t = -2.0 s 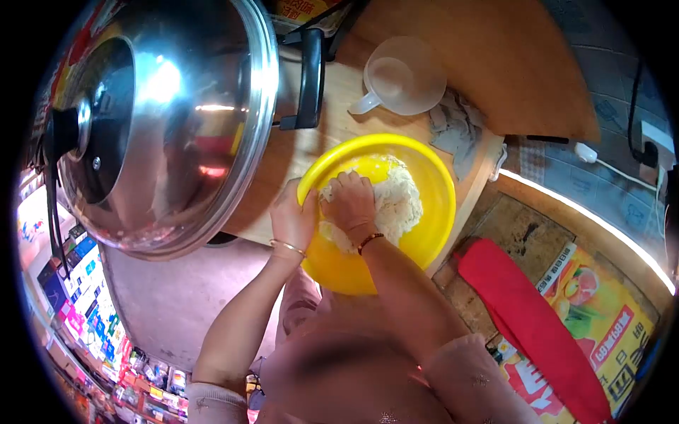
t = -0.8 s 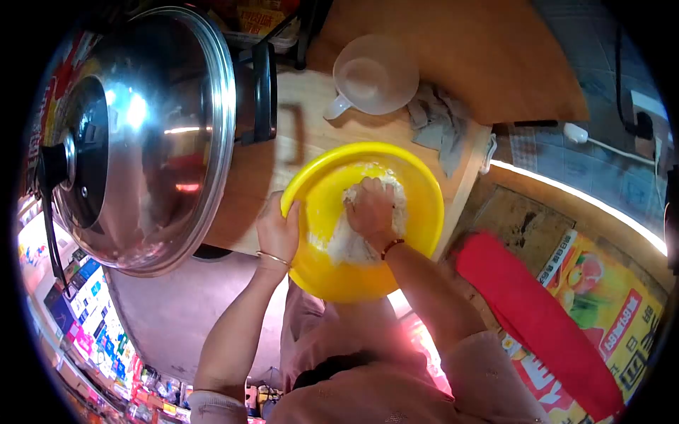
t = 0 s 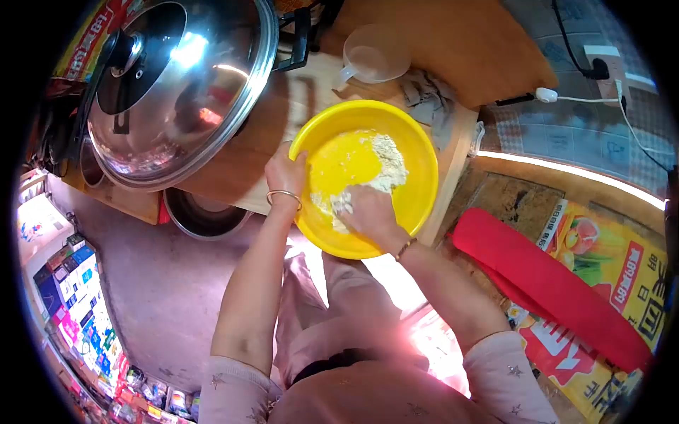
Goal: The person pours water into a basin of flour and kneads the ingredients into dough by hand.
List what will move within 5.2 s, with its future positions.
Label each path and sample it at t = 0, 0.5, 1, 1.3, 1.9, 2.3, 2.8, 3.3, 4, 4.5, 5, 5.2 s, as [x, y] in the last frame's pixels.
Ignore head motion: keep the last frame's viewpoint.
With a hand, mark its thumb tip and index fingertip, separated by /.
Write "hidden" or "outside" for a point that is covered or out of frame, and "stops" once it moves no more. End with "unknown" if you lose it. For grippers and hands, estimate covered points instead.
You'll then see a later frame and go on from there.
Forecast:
yellow plastic basin: [363, 179] [363, 174] [368, 171] [377, 172] [383, 168] stops
white flour dough: [366, 189] [360, 170] [364, 166] [371, 164] [378, 158] [392, 168] stops
clear plastic measuring jug: [376, 54] [376, 54] [376, 54] [376, 54] [379, 56] [422, 92] [415, 154] [401, 154] [341, 157] [384, 163] [349, 162] [340, 166]
left hand: [305, 152]/[296, 149] [308, 144]/[301, 140] [318, 132]/[309, 122] [317, 162]/[307, 154] [350, 64]/[346, 52] [375, 79]/[374, 48] [374, 140]/[377, 101] [358, 138]/[360, 100] [288, 152]/[286, 107] [342, 150]/[344, 104] [300, 154]/[295, 110] [293, 158]/[287, 116]
right hand: [341, 218]/[346, 200] [310, 156]/[319, 150] [409, 142]/[404, 144] [384, 152]/[400, 138] [393, 154]/[396, 137] [444, 138]/[420, 126] [420, 143]/[404, 130] [407, 138]/[392, 130] [415, 114]/[415, 121] [395, 134]/[376, 132] [415, 118]/[406, 127] [428, 127]/[424, 131]

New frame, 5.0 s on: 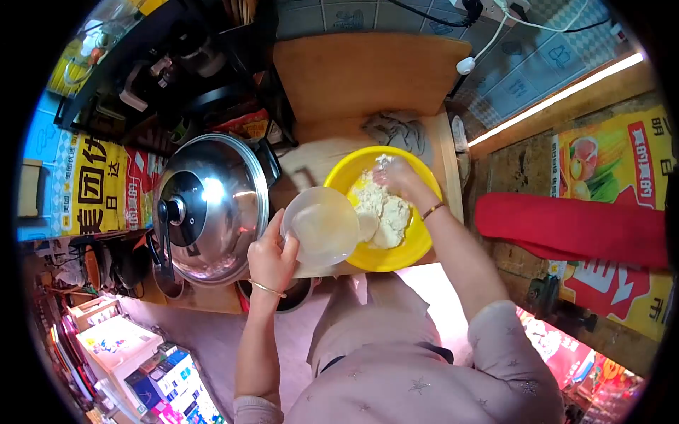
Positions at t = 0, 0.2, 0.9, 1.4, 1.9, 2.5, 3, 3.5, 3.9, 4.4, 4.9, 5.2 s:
yellow plastic basin: [383, 209] [383, 209] [383, 209] [383, 209] [383, 209] [383, 209] [360, 217] stops
white flour dough: [381, 211] [381, 211] [381, 211] [381, 211] [379, 212] [361, 217] [355, 220] [357, 228] [360, 222] [353, 218] [364, 225] [361, 220]
clear plastic measuring jug: [320, 227] [318, 231] [345, 232] [299, 232] [332, 134] [327, 125] stops
left hand: [292, 235]/[281, 213] [290, 238]/[279, 217] [317, 233]/[307, 209] [265, 245]/[256, 223] [310, 160]/[301, 147] [309, 155]/[292, 149] [308, 218]/[301, 212] stops
right hand: [378, 162]/[376, 172] [390, 163]/[390, 167] [376, 185]/[360, 191] [355, 232]/[355, 243] [395, 192]/[396, 182] [331, 211]/[334, 196] [331, 219]/[329, 192] [349, 236]/[350, 226] [340, 227]/[340, 219] [324, 213]/[326, 202] [344, 236]/[344, 224] [332, 227]/[335, 220]

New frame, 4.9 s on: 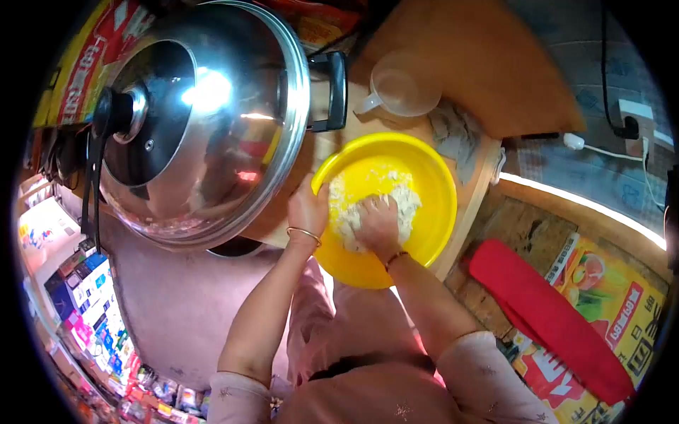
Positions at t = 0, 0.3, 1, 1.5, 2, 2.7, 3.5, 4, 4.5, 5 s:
white flour dough: [377, 216] [375, 205] [378, 213] [378, 211] [375, 218] [375, 208] [381, 224] [376, 202] [385, 215] [380, 208]
right hand: [352, 222]/[358, 206] [341, 203]/[347, 195] [347, 247]/[346, 238] [382, 223]/[381, 227] [360, 180]/[367, 169] [339, 188]/[346, 179] [354, 238]/[356, 220] [332, 191]/[341, 188] [340, 185]/[352, 172] [363, 186]/[368, 177]

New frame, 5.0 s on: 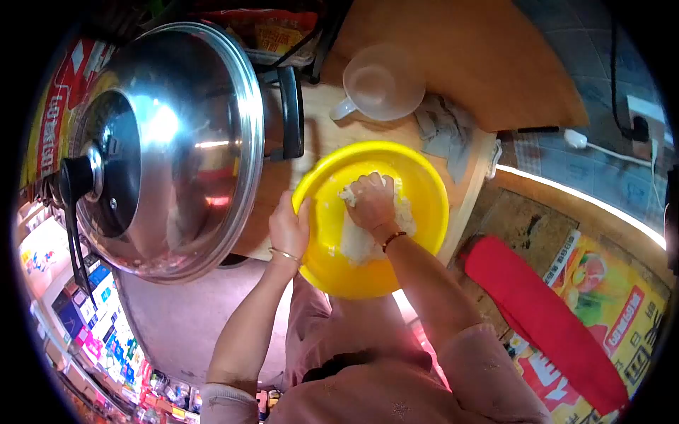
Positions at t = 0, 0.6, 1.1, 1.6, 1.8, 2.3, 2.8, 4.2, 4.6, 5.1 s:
white flour dough: [367, 219] [375, 232] [375, 223] [371, 214] [371, 231] [374, 225] [368, 217] [360, 196] [367, 228] [360, 204]
left hand: [307, 200]/[300, 198] [310, 196]/[300, 192] [308, 198]/[299, 195] [303, 198]/[296, 195] [302, 196]/[293, 193] [303, 199]/[293, 198] [304, 198]/[294, 197] [300, 205]/[289, 188] [304, 197]/[291, 179] [299, 195]/[287, 176]
right hand: [348, 198]/[352, 188] [351, 209]/[364, 195] [344, 210]/[341, 199] [324, 197]/[332, 183] [333, 214]/[343, 202] [330, 221]/[337, 212] [326, 199]/[323, 195] [345, 168]/[360, 163] [344, 246]/[341, 226] [331, 178]/[338, 176]

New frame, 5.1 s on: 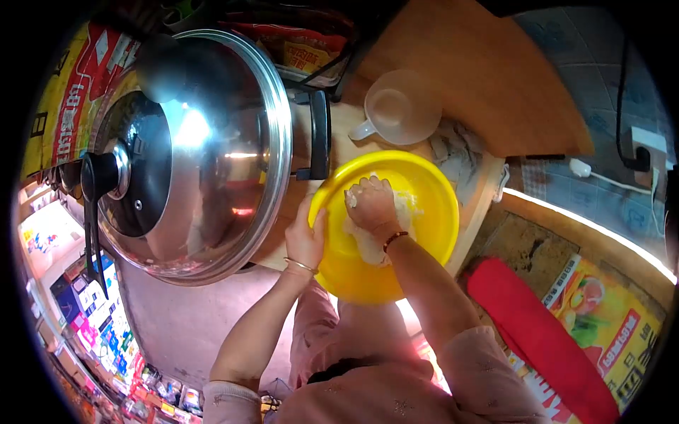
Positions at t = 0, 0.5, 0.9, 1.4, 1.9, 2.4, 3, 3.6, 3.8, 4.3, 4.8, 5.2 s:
yellow plastic basin: [384, 227] [385, 240] [382, 235] [382, 233] [381, 240] [380, 227] [385, 241] [385, 230] [384, 238] [386, 234] [385, 229] [388, 241]
white flour dough: [376, 223] [378, 256] [378, 239] [373, 228] [380, 254] [379, 225] [384, 247] [389, 229] [391, 244] [387, 239] [385, 226] [403, 252]
right hand: [350, 196]/[356, 195] [349, 240]/[358, 219] [342, 218]/[346, 209] [336, 198]/[345, 190] [347, 266]/[351, 254] [329, 207]/[334, 202] [374, 223]/[383, 209] [363, 189]/[371, 189] [371, 209]/[383, 208] [361, 221]/[367, 217] [346, 202]/[358, 201] [370, 268]/[376, 256]

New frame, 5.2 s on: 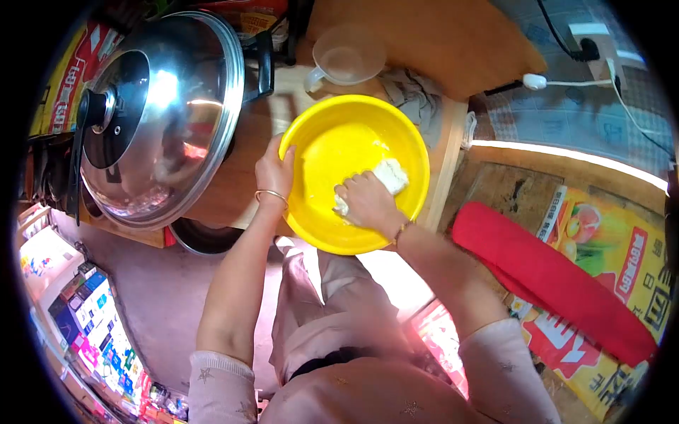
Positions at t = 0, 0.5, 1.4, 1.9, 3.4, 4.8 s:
yellow plastic basin: [354, 175] [349, 159] [344, 172] [353, 168] [350, 160] [351, 168]
white flour dough: [372, 188] [357, 169] [350, 174] [348, 184] [350, 170] [347, 150]
left hand: [292, 147]/[284, 135] [290, 146]/[283, 135] [284, 165]/[276, 157] [296, 146]/[288, 140] [292, 146]/[287, 140] [284, 175]/[273, 163]
right hand: [340, 208]/[346, 196] [322, 164]/[320, 154] [351, 170]/[342, 159] [327, 151]/[332, 150] [313, 151]/[322, 149] [341, 117]/[353, 127]

